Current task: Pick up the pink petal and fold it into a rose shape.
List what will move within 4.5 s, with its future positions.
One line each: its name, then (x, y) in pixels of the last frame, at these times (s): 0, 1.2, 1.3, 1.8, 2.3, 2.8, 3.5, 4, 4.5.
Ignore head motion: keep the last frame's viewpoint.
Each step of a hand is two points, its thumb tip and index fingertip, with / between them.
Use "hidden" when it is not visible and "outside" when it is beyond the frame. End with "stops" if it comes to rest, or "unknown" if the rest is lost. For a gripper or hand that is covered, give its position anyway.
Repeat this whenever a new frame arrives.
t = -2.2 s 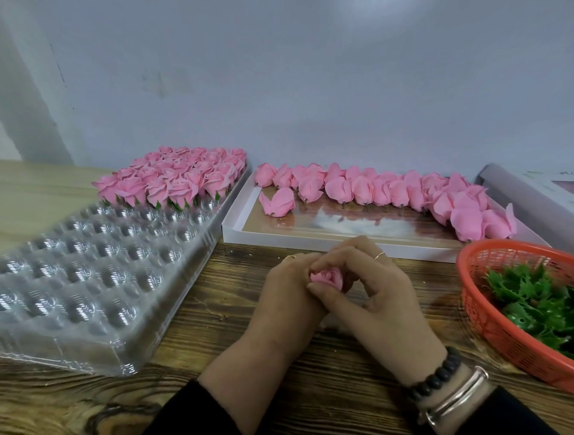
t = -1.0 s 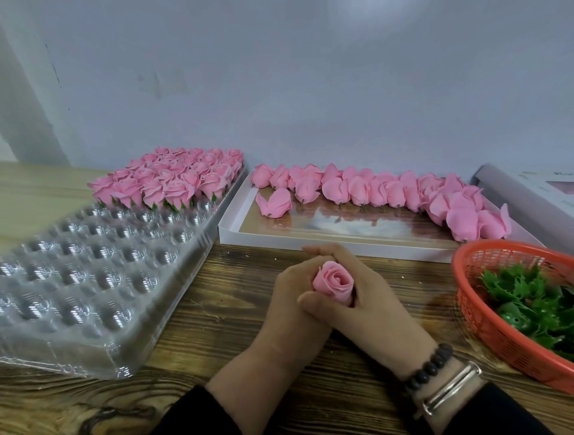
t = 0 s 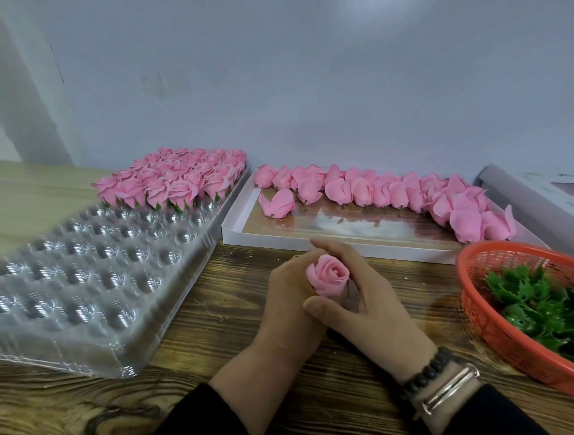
pink foam rose with green base: (328, 275) hidden hidden (340, 298) (347, 287) (331, 283) (309, 278) (316, 285) (329, 274)
left hand: (346, 281)/(352, 285) (353, 283)/(362, 264) (361, 305)/(373, 307) (353, 282)/(366, 292) (361, 302)/(370, 315) (365, 292)/(375, 289) (325, 301)/(332, 295) (333, 308)/(337, 277) (343, 294)/(332, 239)
right hand: (304, 302)/(303, 244) (321, 269)/(289, 262) (312, 281)/(280, 278) (329, 262)/(307, 240) (309, 289)/(297, 256) (320, 255)/(299, 260) (312, 282)/(295, 253) (307, 296)/(297, 280) (329, 284)/(323, 264)

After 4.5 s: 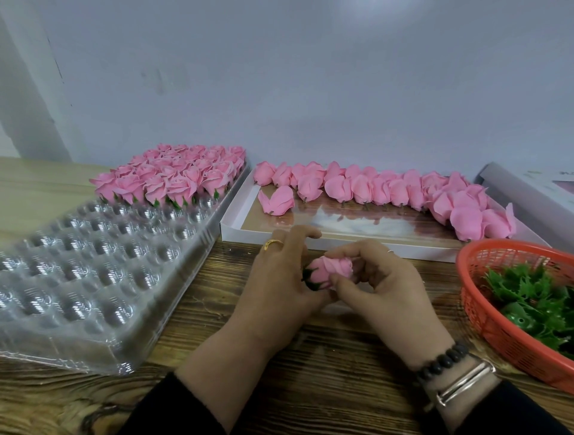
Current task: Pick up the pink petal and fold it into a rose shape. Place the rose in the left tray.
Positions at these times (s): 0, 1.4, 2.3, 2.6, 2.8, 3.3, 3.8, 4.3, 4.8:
pink foam rose with green base: (328, 271) (232, 190) (208, 188) (210, 194) (212, 189) (208, 194) stops
pink foam rosebud: (277, 201) (277, 201) (277, 201) (277, 201) (277, 201) (282, 198) (288, 192) (312, 235) (336, 262)
left hand: (343, 291)/(332, 237) (251, 198)/(235, 182) (210, 194)/(200, 185) (210, 200)/(200, 194) (215, 197)/(197, 184) (283, 210)/(266, 188) (286, 193)/(281, 188) (322, 237)/(313, 231) (350, 274)/(332, 265)
right hand: (328, 282)/(323, 261) (322, 269)/(326, 243) (317, 277)/(320, 246) (317, 278)/(320, 247) (316, 277)/(319, 247) (316, 277)/(319, 248) (316, 277)/(319, 246) (323, 258)/(317, 249) (307, 280)/(324, 231)

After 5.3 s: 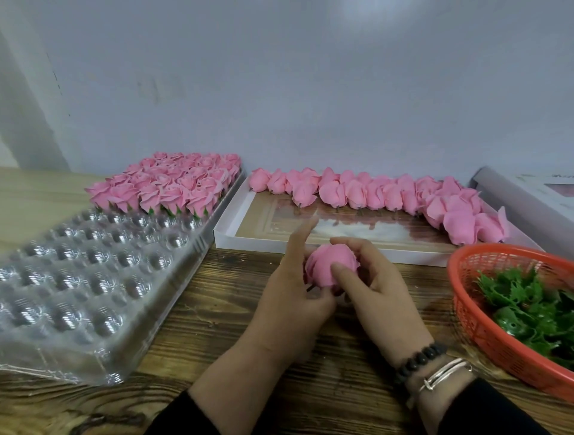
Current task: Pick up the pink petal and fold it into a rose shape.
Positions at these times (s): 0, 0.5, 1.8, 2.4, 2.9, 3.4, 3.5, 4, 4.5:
pink foam rosebud: (330, 266) (324, 276) (279, 256) (283, 275) (273, 264) (304, 293) (308, 284) (296, 267) (293, 265)
left hand: (332, 285)/(329, 220) (312, 256)/(314, 271) (315, 258)/(315, 252) (306, 255)/(300, 247) (304, 238)/(297, 243) (285, 231)/(317, 226) (292, 230)/(317, 228) (335, 284)/(333, 284) (327, 245)/(338, 247)
right hand: (328, 268)/(324, 245) (319, 282)/(310, 255) (292, 300)/(298, 293) (291, 301)/(301, 316) (301, 282)/(306, 268) (292, 292)/(287, 281) (306, 279)/(307, 272) (311, 268)/(294, 246) (296, 289)/(306, 270)

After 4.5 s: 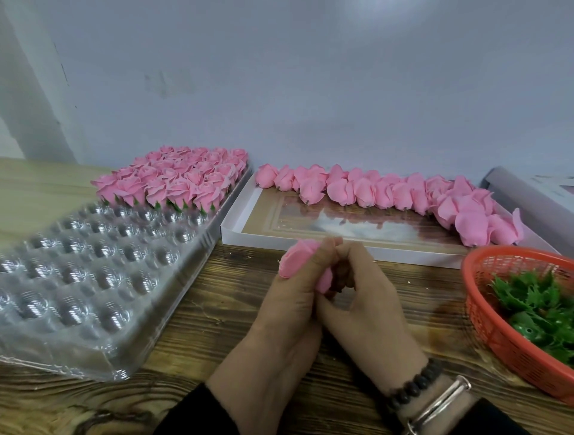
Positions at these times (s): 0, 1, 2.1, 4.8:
pink foam rosebud: (304, 264) (316, 276) (323, 272) (323, 281)
left hand: (340, 244)/(349, 246) (339, 290)/(323, 224) (324, 265)/(321, 263) unknown
right hand: (305, 289)/(317, 269) (306, 292)/(298, 256) (301, 313)/(303, 238) (318, 285)/(322, 271)

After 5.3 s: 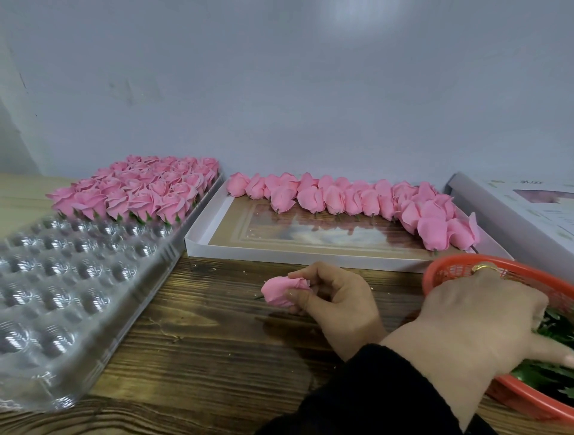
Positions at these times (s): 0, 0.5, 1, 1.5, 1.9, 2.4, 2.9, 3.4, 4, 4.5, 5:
pink foam rosebud: (283, 291) (287, 290) (292, 284) (283, 285) (289, 284) (290, 285) (286, 291) (246, 271) (250, 277) (250, 276) (271, 281)
green plastic calyx: hidden (414, 250) (241, 279) (256, 284) (266, 285) (269, 289) hidden hidden (277, 301) (278, 299) hidden
right hand: (282, 294)/(283, 282) (287, 293)/(285, 282) (292, 287)/(294, 280) (278, 302)/(284, 288) (288, 294)/(288, 281) (289, 295)/(288, 284) (276, 302)/(274, 292) (286, 282)/(286, 254) (256, 311)/(266, 296) (251, 311)/(268, 305) (266, 298)/(270, 249)

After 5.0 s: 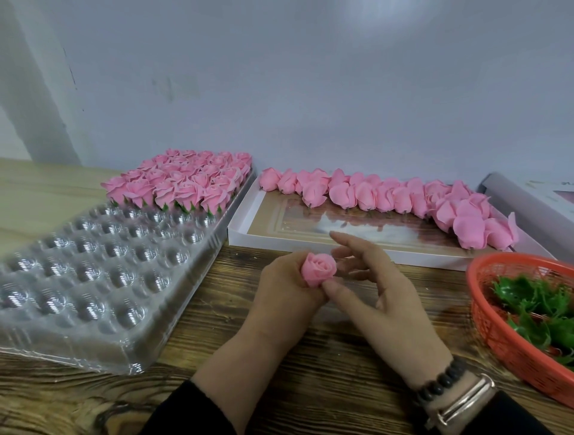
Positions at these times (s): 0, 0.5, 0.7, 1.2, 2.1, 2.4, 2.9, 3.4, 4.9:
pink foam rosebud: (318, 269) (304, 259) (319, 265) (308, 261) (319, 272) (331, 284) (339, 280) (347, 269) (344, 275)
green plastic calyx: hidden hidden hidden hidden hidden hidden hidden (309, 284) (317, 274)
left hand: (338, 282)/(345, 277) (351, 270)/(342, 272) (351, 280)/(347, 273) (355, 271)/(346, 278) (340, 285)/(335, 257) (347, 305)/(329, 219) (353, 308)/(332, 253) (337, 285)/(338, 260) (335, 286)/(333, 247)
right hand: (317, 284)/(324, 238) (324, 291)/(321, 246) (326, 286)/(326, 251) (341, 264)/(345, 246) (318, 290)/(322, 244) (314, 299)/(308, 265) (336, 278)/(342, 268) (345, 265)/(354, 259) (341, 272)/(344, 272)

